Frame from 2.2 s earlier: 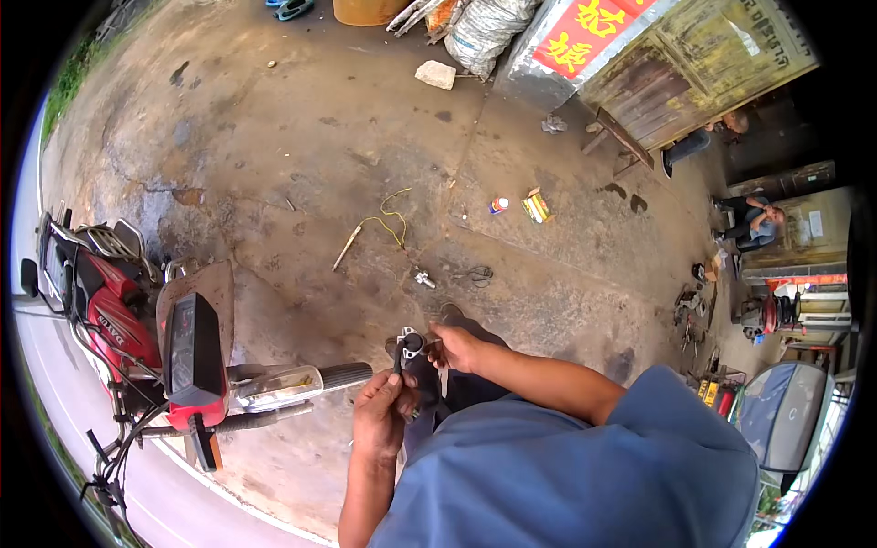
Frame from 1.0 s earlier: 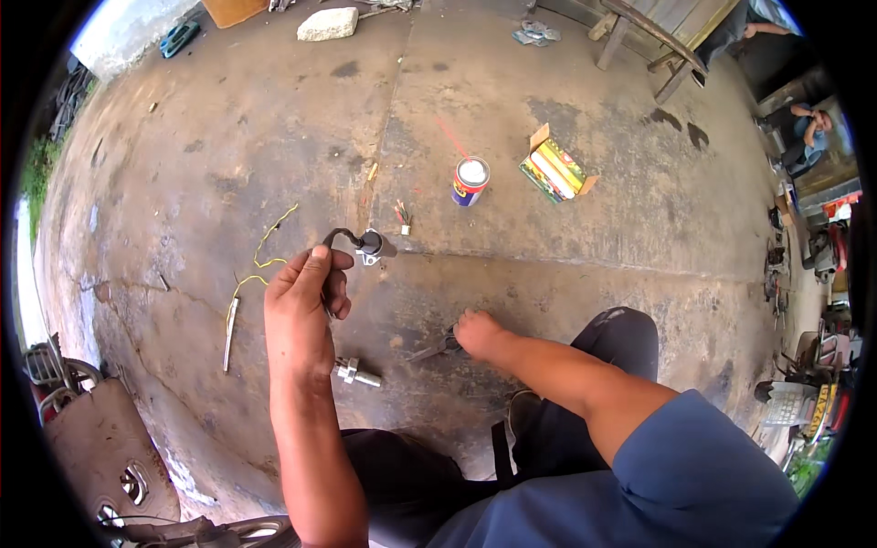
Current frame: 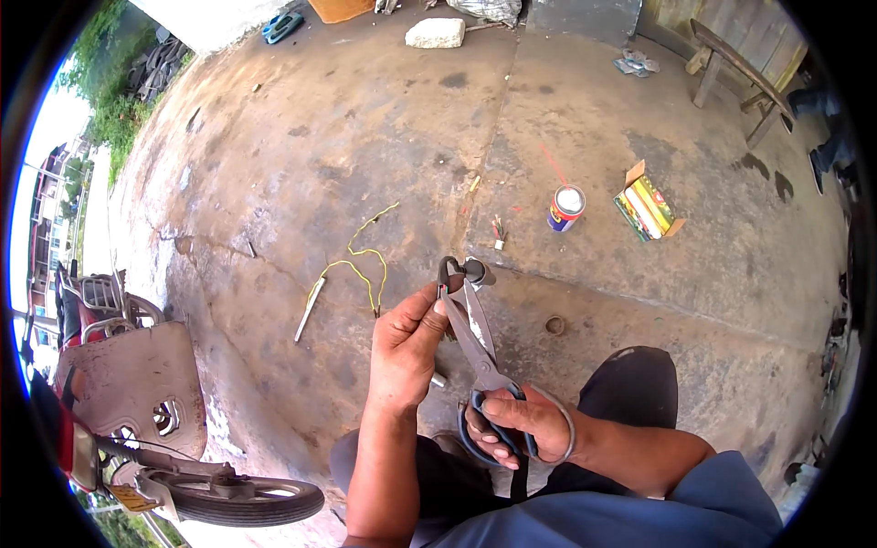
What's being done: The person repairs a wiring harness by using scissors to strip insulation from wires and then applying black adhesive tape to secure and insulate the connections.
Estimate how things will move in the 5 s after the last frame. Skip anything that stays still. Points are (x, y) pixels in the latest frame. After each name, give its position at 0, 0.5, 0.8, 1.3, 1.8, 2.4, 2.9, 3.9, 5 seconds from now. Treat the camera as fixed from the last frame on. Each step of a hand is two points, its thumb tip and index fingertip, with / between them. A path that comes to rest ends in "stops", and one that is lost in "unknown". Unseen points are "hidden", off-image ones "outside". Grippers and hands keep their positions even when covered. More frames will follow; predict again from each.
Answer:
black and silver ignition switch with coloured wires: (470, 271) (455, 276) (474, 278) (437, 308) (459, 341) (471, 279) (455, 280) (426, 303) (410, 332)
large metal scissors with dark handles: (486, 373) (488, 372) (499, 360) (523, 371) (521, 371) (521, 371) (521, 371) (521, 371) (454, 288)
left hand: (447, 302)/(457, 281) (471, 319)/(472, 290) (441, 323)/(448, 295) (430, 298)/(438, 309) (453, 346)/(457, 341) (444, 355)/(432, 356) (441, 276)/(454, 254) (396, 269)/(404, 264) (352, 283)/(354, 274)
right hand: (487, 401)/(493, 433) (465, 403)/(479, 427) (480, 399)/(497, 420) (520, 372)/(534, 357) (472, 345)/(481, 333) (466, 280)/(469, 293) (465, 276)/(453, 291) (531, 322)/(536, 315) (473, 312)/(483, 267)

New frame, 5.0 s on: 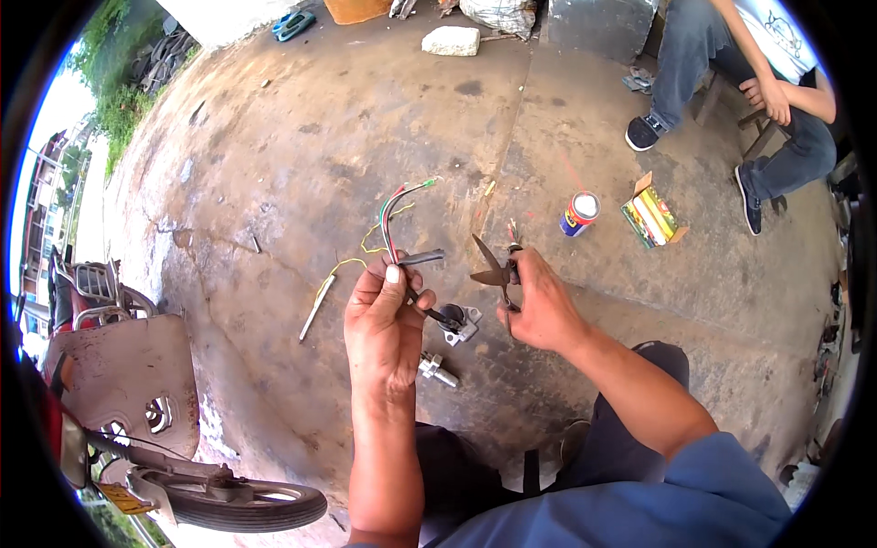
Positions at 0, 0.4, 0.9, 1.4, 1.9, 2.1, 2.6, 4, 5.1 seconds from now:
black and silver ignition switch with coloured wires: (454, 321) (489, 337) (471, 335) (440, 323) (500, 330) (502, 323) (505, 333) (500, 278) (496, 325)
large metal scissors with dark handles: (503, 277) (509, 280) (511, 323) (503, 317) (531, 326) (532, 327) (534, 322) (608, 235) (517, 296)
left hand: (396, 271)/(400, 261) (461, 284)/(469, 278) (442, 286)/(451, 282) (437, 281)/(449, 284) (507, 291)/(510, 305) (508, 298)/(509, 310) (505, 303)/(503, 307) (469, 285)/(479, 284) (488, 302)/(490, 302)
right hand: (500, 308)/(512, 264) (507, 293)/(520, 248) (502, 330)/(514, 303) (490, 352)/(496, 329) (511, 352)/(524, 342) (514, 350)/(527, 343) (516, 343)/(527, 347) (567, 270)/(578, 267) (520, 338)/(525, 301)

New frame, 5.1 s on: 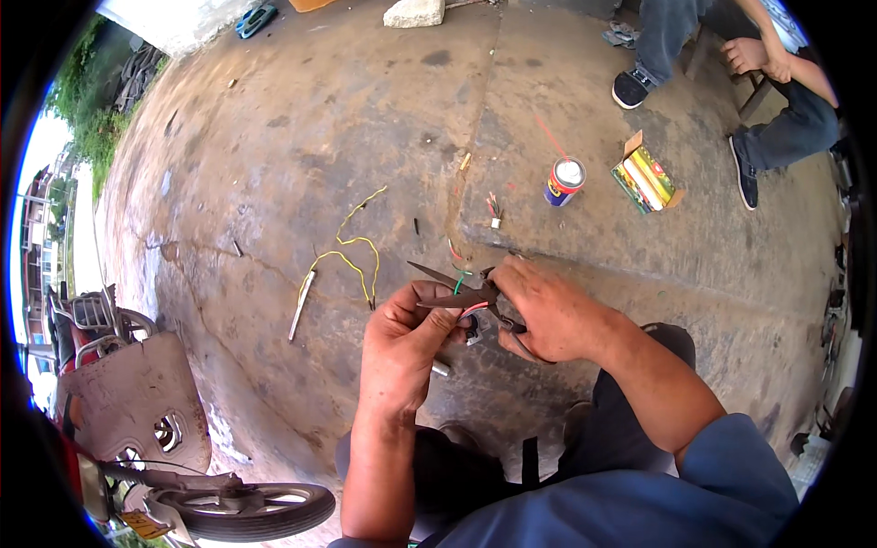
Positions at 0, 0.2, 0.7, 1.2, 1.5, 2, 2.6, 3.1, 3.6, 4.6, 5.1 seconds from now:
black and silver ignition switch with coloured wires: (467, 325) (472, 324) (467, 325) (462, 319) (471, 328) (475, 316) (486, 327) (453, 290) (472, 311) (461, 314) (469, 300)
large metal scissors with dark handles: (484, 295) (485, 296) (483, 297) (484, 295) (488, 295) (523, 242) (517, 246) (498, 295) (481, 297) (479, 294) (511, 247)
left hand: (455, 299)/(458, 298) (455, 301)/(459, 304) (453, 304)/(455, 294) (451, 301)/(452, 293) (458, 302)/(458, 297) (455, 288)/(456, 302) (488, 311)/(478, 303) (431, 281)/(430, 280) (448, 293)/(449, 286) (448, 296)/(444, 285) (445, 285)/(432, 291)
right hand: (501, 331)/(504, 289) (503, 329)/(508, 286) (503, 329)/(513, 288) (502, 324)/(513, 281) (504, 325)/(516, 286) (506, 277)/(511, 276) (501, 294)/(515, 307) (499, 331)/(500, 293) (488, 332)/(501, 299) (487, 326)/(502, 289) (493, 289)/(498, 282)

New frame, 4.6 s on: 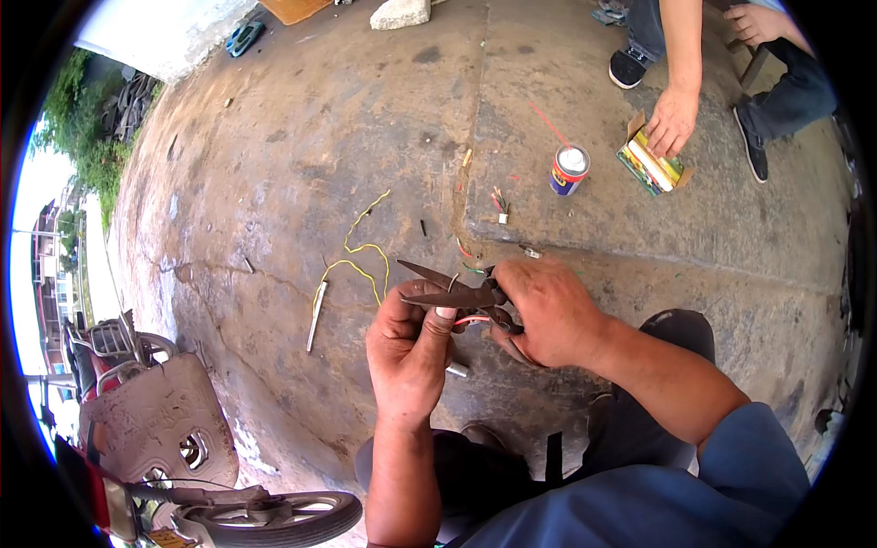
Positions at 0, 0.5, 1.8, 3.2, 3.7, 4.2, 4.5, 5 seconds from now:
black and silver ignition switch with coloured wires: (463, 321) (472, 305) (446, 291) (438, 299) (453, 315) (447, 347) (453, 316) (479, 307)
large metal scissors with dark handles: (484, 296) (511, 248) (504, 257) (473, 294) (479, 295) (475, 307) (494, 283) (520, 254)
left hand: (448, 303)/(443, 293) (445, 292)/(433, 299) (420, 289)/(434, 290) (446, 310)/(440, 303) (456, 316)/(442, 302) (456, 307)/(433, 325) (444, 295)/(424, 306) (471, 305)/(472, 299)
right hand: (495, 328)/(507, 289) (495, 291)/(501, 283) (503, 313)/(512, 291) (487, 327)/(501, 288) (493, 331)/(500, 289) (478, 345)/(497, 313) (480, 313)/(490, 299) (484, 293)/(492, 305)

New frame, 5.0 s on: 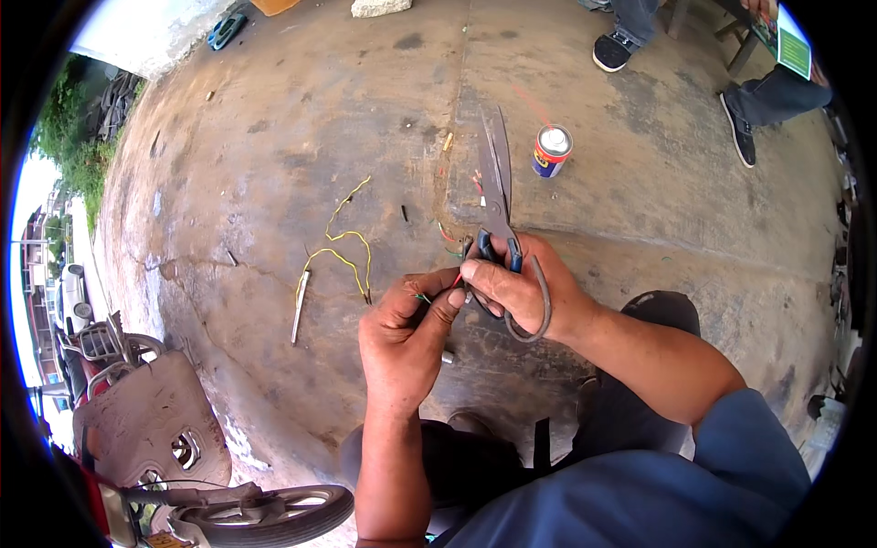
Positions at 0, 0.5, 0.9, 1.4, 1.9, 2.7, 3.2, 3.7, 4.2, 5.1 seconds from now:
black and silver ignition switch with coloured wires: (459, 288) (420, 292) (442, 295) (431, 292) (438, 300) (435, 300) (379, 277) (362, 281) (403, 272) (419, 276)
large metal scissors with dark handles: (497, 223) (444, 286) (453, 286) (452, 288) (455, 287) (502, 271) (504, 341) stops
white plastic connector with short wires: (481, 193) (481, 193) (481, 193) (481, 193) (481, 193) (481, 193) (480, 199) (469, 200) (437, 251) (435, 258)
left hand: (451, 285)/(453, 280) (413, 280)/(411, 274) (424, 288)/(420, 292) (421, 287)/(417, 286) (420, 290)/(420, 288) (384, 290)/(373, 281) (339, 273)/(349, 263) (364, 269)/(368, 265) (421, 269)/(418, 263) (434, 269)/(424, 263)
right hand: (464, 273)/(473, 286) (464, 328)/(478, 287) (461, 331)/(479, 290) (457, 328)/(478, 292) (465, 313)/(480, 268) (487, 291)/(511, 286) (481, 217)/(490, 207) (470, 188)/(475, 190) (458, 235)/(451, 242) (457, 241)/(448, 244)

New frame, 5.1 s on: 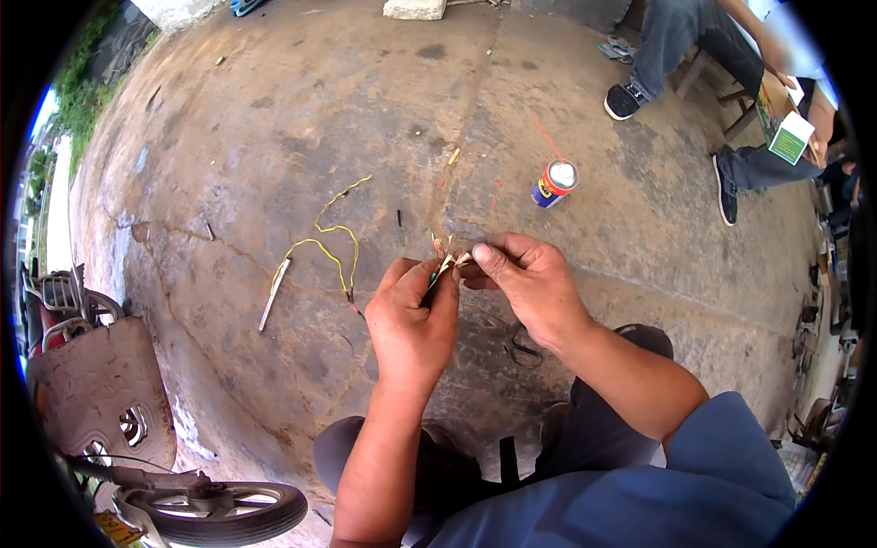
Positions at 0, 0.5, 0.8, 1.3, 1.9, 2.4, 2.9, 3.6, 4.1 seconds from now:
black and silver ignition switch with coloured wires: (436, 278) (438, 288) (437, 288) (461, 306) (446, 290) (456, 294) (456, 326) (442, 291) (455, 295)
white plastic connector with short wires: (459, 262) (459, 269) (461, 268) (403, 263) (398, 240) (409, 242) (424, 248) (415, 241) (446, 266)
left hand: (452, 273)/(443, 266) (457, 287)/(451, 278) (459, 285)/(452, 276) (448, 264)/(458, 265) (436, 264)/(442, 261) (445, 269)/(449, 272) (448, 272)/(450, 270) (446, 268)/(448, 268) (453, 276)/(450, 269)
right hand: (480, 250)/(467, 251) (485, 284)/(473, 264) (485, 289)/(476, 270) (478, 279)/(479, 271) (472, 281)/(478, 246) (468, 285)/(471, 282) (461, 289)/(471, 277) (469, 294)/(477, 288) (472, 275)/(478, 292)

